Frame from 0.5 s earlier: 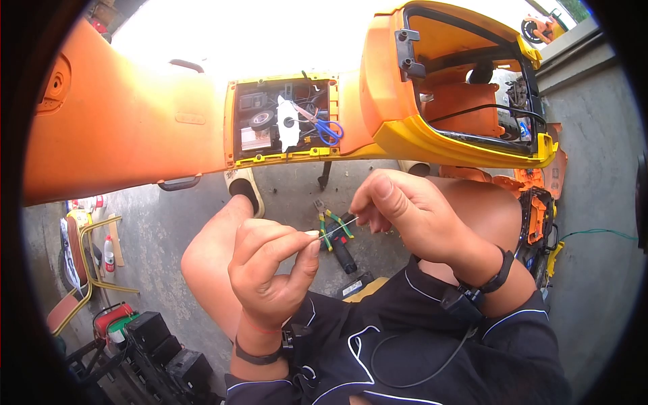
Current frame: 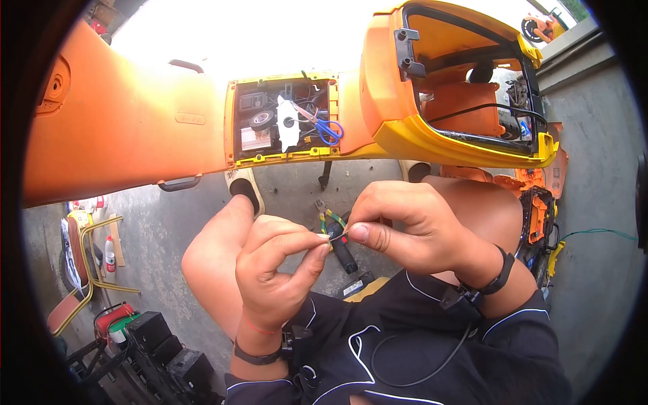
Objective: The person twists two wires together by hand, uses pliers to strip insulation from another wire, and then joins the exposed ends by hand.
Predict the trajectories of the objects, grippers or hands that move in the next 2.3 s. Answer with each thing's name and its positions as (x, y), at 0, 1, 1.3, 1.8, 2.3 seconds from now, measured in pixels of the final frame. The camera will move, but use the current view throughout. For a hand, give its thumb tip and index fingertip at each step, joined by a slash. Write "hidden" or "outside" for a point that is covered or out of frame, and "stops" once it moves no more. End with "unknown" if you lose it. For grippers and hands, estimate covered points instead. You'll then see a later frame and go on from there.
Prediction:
left hand: (325, 248)/(320, 239) (333, 252)/(334, 252) (330, 252)/(325, 241) (330, 244)/(317, 229) (321, 244)/(321, 242)

